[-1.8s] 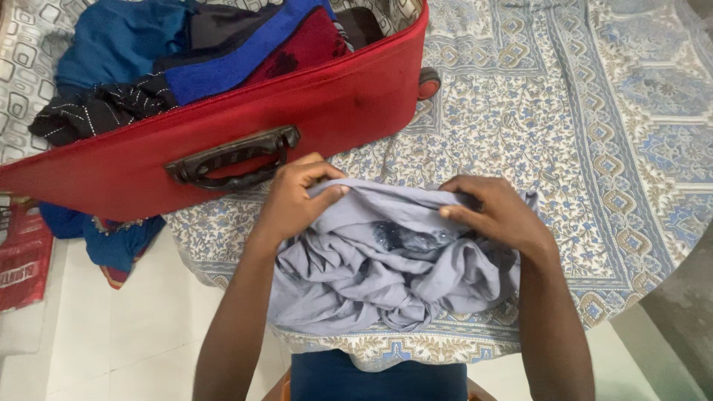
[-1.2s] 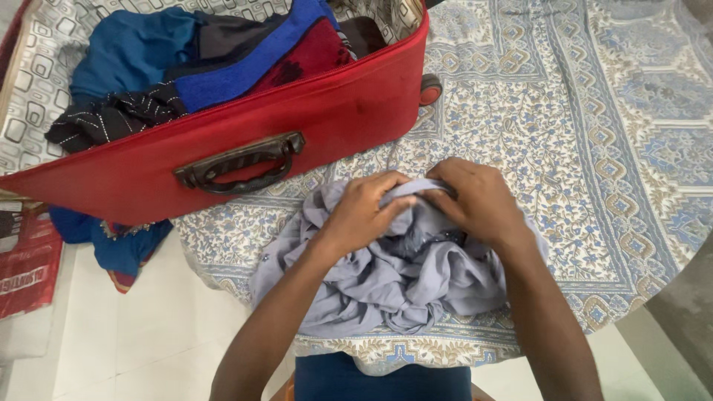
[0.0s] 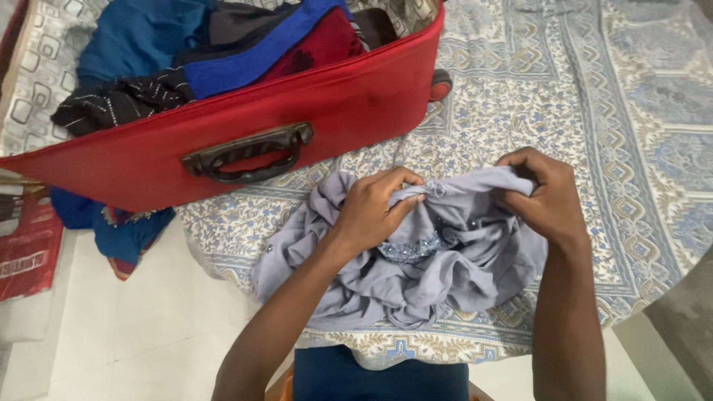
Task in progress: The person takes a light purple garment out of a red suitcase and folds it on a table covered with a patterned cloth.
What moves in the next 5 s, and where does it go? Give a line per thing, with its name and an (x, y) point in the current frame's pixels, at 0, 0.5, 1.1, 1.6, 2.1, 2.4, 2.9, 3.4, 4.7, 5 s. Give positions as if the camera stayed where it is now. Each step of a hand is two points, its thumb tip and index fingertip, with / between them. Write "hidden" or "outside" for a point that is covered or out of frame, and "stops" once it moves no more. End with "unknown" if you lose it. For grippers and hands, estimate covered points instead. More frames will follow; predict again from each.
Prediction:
light purple embroidered garment: (401, 254) (396, 261) (404, 247) (406, 251) (406, 236) (396, 251) (396, 237) (408, 237) (403, 253) (402, 253)
left hand: (423, 200)/(418, 184) (446, 217)/(439, 190) (424, 195)/(420, 183) (450, 210)/(439, 157) (422, 181)/(413, 160) (460, 212)/(451, 150) (420, 154)/(407, 147) (399, 148)/(379, 135) (465, 214)/(460, 161) (454, 188)/(451, 167)
right hand: (498, 192)/(497, 169) (449, 205)/(454, 177) (495, 190)/(491, 170) (471, 195)/(471, 164) (484, 183)/(472, 170) (467, 193)/(460, 171) (476, 229)/(483, 222) (502, 191)/(501, 182) (496, 191)/(495, 176) (469, 216)/(481, 185)

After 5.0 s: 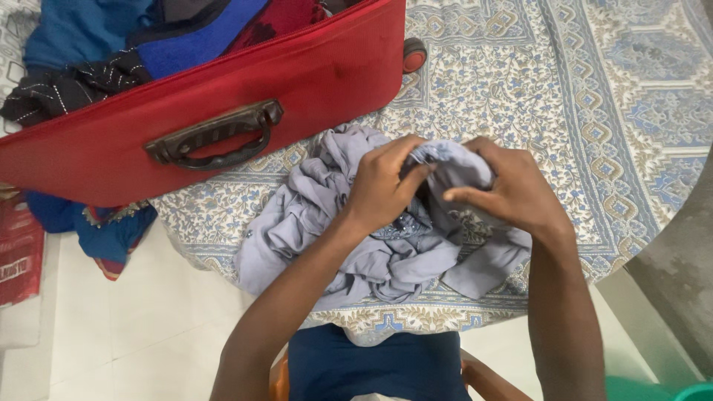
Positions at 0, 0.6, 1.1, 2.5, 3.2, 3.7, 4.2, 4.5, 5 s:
light purple embroidered garment: (384, 236) (382, 233) (383, 226) (366, 228) (376, 210) (366, 212) (362, 205) (373, 206) (382, 205)
left hand: (433, 167)/(428, 145) (449, 187)/(428, 113) (415, 157)/(423, 145) (412, 158)/(431, 133) (459, 237)/(441, 217) (436, 229)/(434, 224) (436, 226)/(420, 198) (388, 245)/(386, 216) (407, 259)/(402, 225)
right hand: (450, 194)/(461, 161) (483, 178)/(474, 150) (467, 202)/(470, 182) (450, 212)/(453, 178) (548, 146)/(571, 117) (490, 195)/(481, 175) (457, 218)/(456, 199) (480, 231)/(472, 201) (438, 246)/(423, 220)

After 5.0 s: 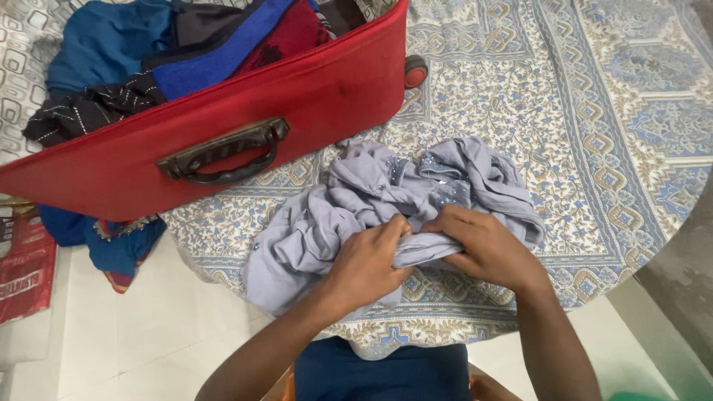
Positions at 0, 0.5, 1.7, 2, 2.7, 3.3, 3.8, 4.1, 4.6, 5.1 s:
light purple embroidered garment: (384, 214) (388, 220) (394, 220) (403, 220) (403, 216) (412, 210) (406, 241) (404, 250) (404, 243) (387, 241)
left hand: (410, 267)/(404, 234) (401, 258)/(398, 227) (401, 281)/(380, 220) (421, 300)/(392, 215) (389, 251)/(386, 223) (333, 223)/(322, 193) (359, 227)/(340, 219) (371, 227)/(357, 220) (372, 217)/(353, 193) (312, 195)/(304, 183)
right hand: (440, 254)/(424, 228) (444, 257)/(429, 209) (456, 230)/(446, 209) (470, 213)/(465, 202) (403, 257)/(388, 207) (451, 204)/(441, 184) (430, 318)/(404, 270) (413, 218)/(419, 200) (448, 161)/(449, 159) (465, 164)/(470, 137)

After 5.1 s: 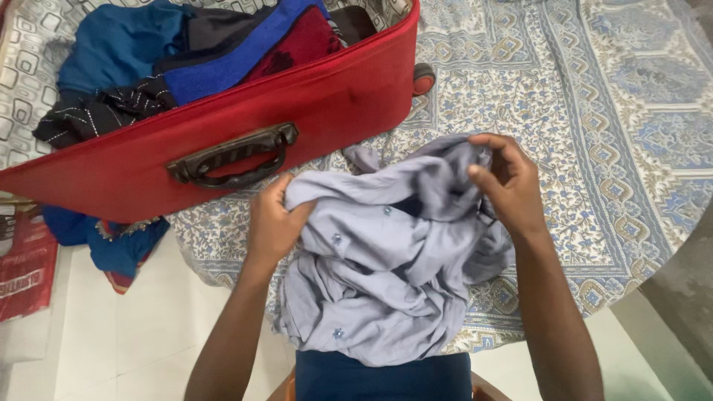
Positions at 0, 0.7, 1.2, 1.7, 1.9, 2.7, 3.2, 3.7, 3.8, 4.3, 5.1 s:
light purple embroidered garment: (390, 245) (399, 256) (403, 258) (407, 265) (405, 261) (389, 258) (390, 260) (386, 261) (388, 262) (390, 256) (392, 255)
left hand: (316, 199)/(309, 186) (404, 220)/(387, 176) (360, 270)/(365, 256) (421, 246)/(411, 213) (399, 229)/(392, 217) (332, 196)/(318, 184) (333, 202)/(304, 167) (413, 219)/(398, 172) (431, 216)/(414, 171) (413, 185)/(409, 172) (415, 197)/(409, 179)
right hand: (469, 170)/(474, 143) (486, 156)/(501, 149) (481, 199)/(488, 173) (407, 227)/(418, 200) (420, 228)/(429, 200) (470, 203)/(471, 181) (507, 199)/(508, 190) (472, 197)/(483, 188) (474, 191)/(487, 182) (502, 198)/(509, 177) (496, 205)/(498, 180)

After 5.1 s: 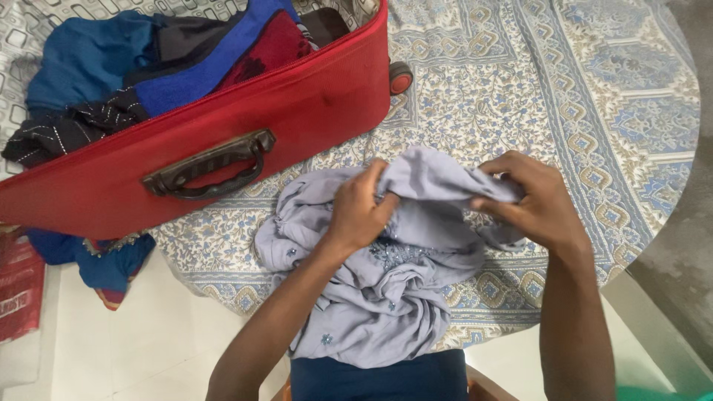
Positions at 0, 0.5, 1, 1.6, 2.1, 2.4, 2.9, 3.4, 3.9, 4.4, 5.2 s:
light purple embroidered garment: (379, 254) (380, 240) (367, 266) (387, 252) (388, 248) (377, 255) (388, 253) (386, 254) (387, 253) (384, 253) (389, 259)
left hand: (398, 195)/(392, 177) (364, 160)/(360, 148) (451, 212)/(434, 165) (377, 208)/(357, 173) (355, 179)/(348, 172) (380, 158)/(373, 147) (412, 211)/(377, 159) (386, 189)/(379, 181) (386, 230)/(380, 196) (363, 214)/(348, 196) (375, 202)/(373, 174)
right hand: (479, 198)/(480, 173) (537, 174)/(537, 163) (464, 186)/(459, 156) (551, 166)/(552, 143) (560, 157)/(551, 142) (440, 198)/(467, 126) (493, 133)/(495, 128) (474, 150)/(480, 127) (460, 171)/(472, 159) (487, 161)/(472, 147) (391, 211)/(387, 166)

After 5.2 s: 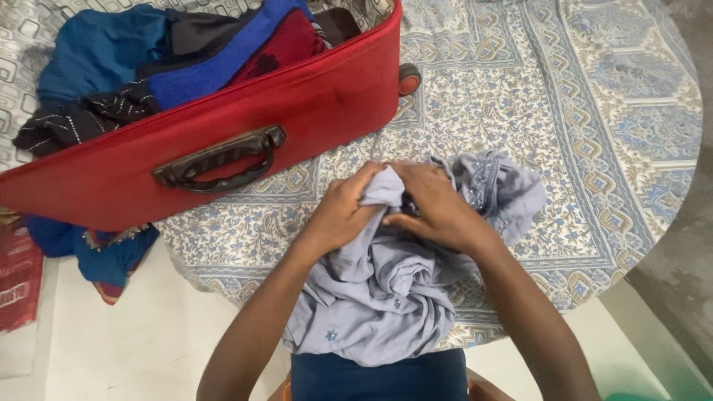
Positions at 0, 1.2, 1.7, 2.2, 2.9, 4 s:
light purple embroidered garment: (396, 258) (392, 255) (394, 260) (394, 259) (398, 256) (408, 226)
left hand: (384, 201)/(382, 174) (354, 236)/(351, 221) (370, 234)/(367, 208) (351, 230)/(354, 200) (353, 226)/(360, 193) (358, 254)/(345, 232)
right hand: (399, 211)/(397, 166) (433, 179)/(432, 159) (384, 216)/(381, 185) (380, 220)/(378, 166) (375, 223)/(367, 166) (353, 185)/(356, 146)

